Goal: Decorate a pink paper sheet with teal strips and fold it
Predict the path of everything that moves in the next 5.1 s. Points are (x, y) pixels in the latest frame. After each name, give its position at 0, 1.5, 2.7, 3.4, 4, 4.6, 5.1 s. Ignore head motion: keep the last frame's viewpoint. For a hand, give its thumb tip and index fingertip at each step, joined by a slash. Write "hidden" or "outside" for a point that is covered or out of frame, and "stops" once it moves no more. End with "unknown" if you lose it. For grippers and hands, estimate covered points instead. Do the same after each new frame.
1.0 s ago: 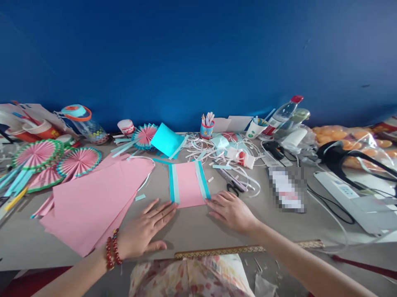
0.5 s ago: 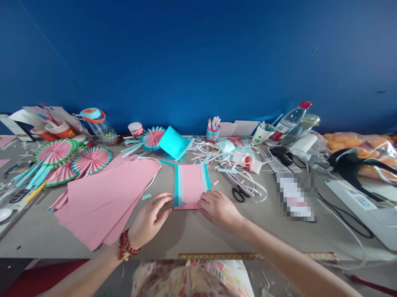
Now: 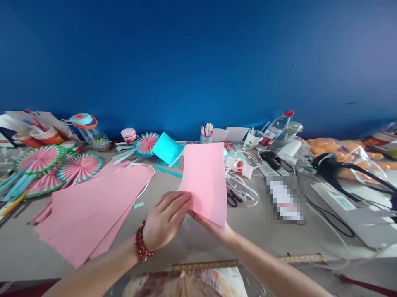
pink paper sheet with teal borders: (205, 181) (188, 194) stops
left hand: (183, 210)/(195, 199) (175, 217)/(175, 221) (176, 212)/(175, 215) (176, 212)/(176, 213) (175, 211)/(176, 213) (176, 211)/(176, 214) (176, 214)/(182, 211)
right hand: (193, 214)/(190, 199) (195, 218)/(194, 218) (186, 211)/(187, 211) stops

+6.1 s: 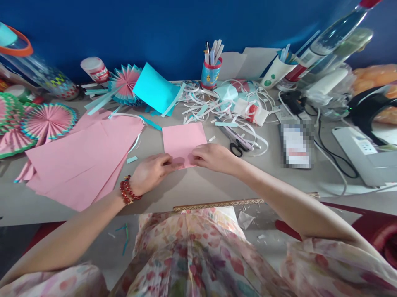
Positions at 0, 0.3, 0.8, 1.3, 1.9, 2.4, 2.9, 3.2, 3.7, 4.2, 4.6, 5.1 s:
left hand: (173, 167)/(183, 165) (174, 167)/(183, 165) (175, 173)/(187, 170) (183, 176)/(192, 166) (183, 177)/(192, 166) (183, 178)/(194, 166) (183, 178)/(192, 167) (184, 179)/(192, 167) (175, 183)/(182, 167) (171, 195)/(175, 166) (169, 195)/(174, 167) (157, 178)/(158, 164)
right hand: (194, 159)/(195, 162) (193, 160)/(195, 162) (191, 162)/(196, 161) (208, 156)/(212, 161) (206, 158)/(210, 161) (204, 161)/(209, 157) (214, 164)/(203, 160) (206, 177)/(199, 165) (213, 174)/(206, 161) (212, 178)/(205, 158) (205, 169)/(200, 160) (199, 159)/(194, 160)

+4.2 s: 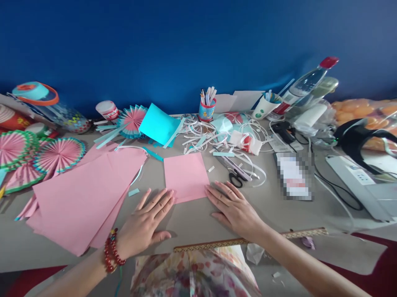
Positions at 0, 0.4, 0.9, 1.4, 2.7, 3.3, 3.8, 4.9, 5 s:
pink paper sheet with teal borders: (186, 177) (185, 178) (182, 175) (202, 183) (186, 181) (186, 178) stops
left hand: (171, 233)/(176, 200) (170, 233)/(174, 201) (158, 217)/(159, 202) (177, 200)/(188, 195) (175, 203)/(173, 206) (172, 197)/(173, 201) stops
right hand: (213, 212)/(205, 191) (205, 204)/(200, 194) (199, 196)/(194, 197) (196, 205)/(193, 193) (198, 204)/(199, 202) (185, 199)/(190, 196) (185, 194)/(188, 194) (185, 195)/(186, 196) (185, 195)/(186, 196)

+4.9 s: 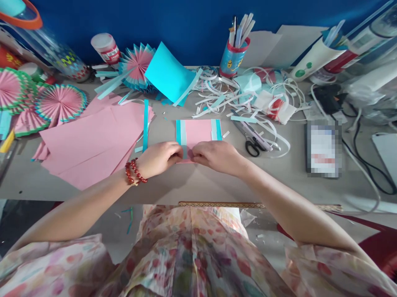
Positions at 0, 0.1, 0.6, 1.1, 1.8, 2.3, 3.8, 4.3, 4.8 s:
left hand: (179, 157)/(180, 160) (179, 157)/(180, 160) (178, 156)/(180, 160) (178, 156)/(180, 161) (180, 157)/(180, 161) (180, 156)/(180, 161) (182, 162)/(197, 163) stops
right hand: (195, 157)/(195, 159) (194, 157)/(195, 159) (194, 156)/(194, 159) (195, 158)/(197, 159) (202, 157)/(206, 160) (201, 158)/(206, 159) (217, 155)/(224, 160) (216, 157)/(221, 160) (215, 158)/(222, 159)

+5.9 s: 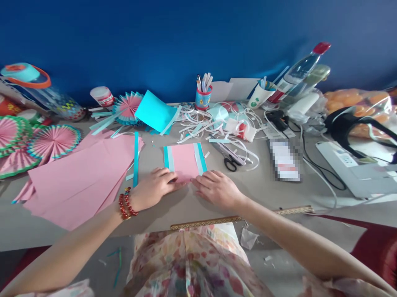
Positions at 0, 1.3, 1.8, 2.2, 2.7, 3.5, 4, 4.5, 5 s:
pink paper sheet with teal borders: (185, 163) (184, 163) (186, 160) (190, 168) (172, 147) (180, 168) stops
left hand: (170, 184)/(185, 183) (169, 209)/(173, 183) (163, 197)/(158, 173) (172, 189)/(184, 178) (145, 162)/(156, 152) (176, 189)/(180, 187) (171, 188)/(170, 190) (166, 182)/(167, 185) (167, 182)/(166, 184)
right hand: (197, 192)/(194, 183) (197, 184)/(194, 178) (200, 178)/(195, 176) (184, 197)/(179, 179) (195, 212)/(185, 206) (196, 189)/(196, 187) (194, 187)/(191, 185) (186, 179)/(190, 180) (184, 178)/(189, 179)

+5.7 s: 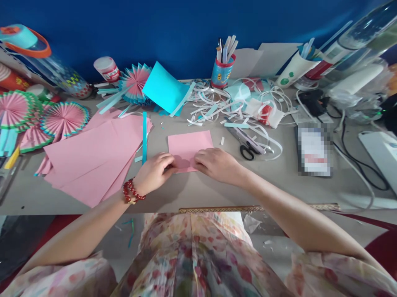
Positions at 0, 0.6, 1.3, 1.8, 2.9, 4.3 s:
left hand: (177, 168)/(174, 169) (177, 168)/(174, 169) (178, 167)/(175, 170) (177, 168)/(175, 171) (177, 168)/(174, 171) (181, 175)/(193, 171)

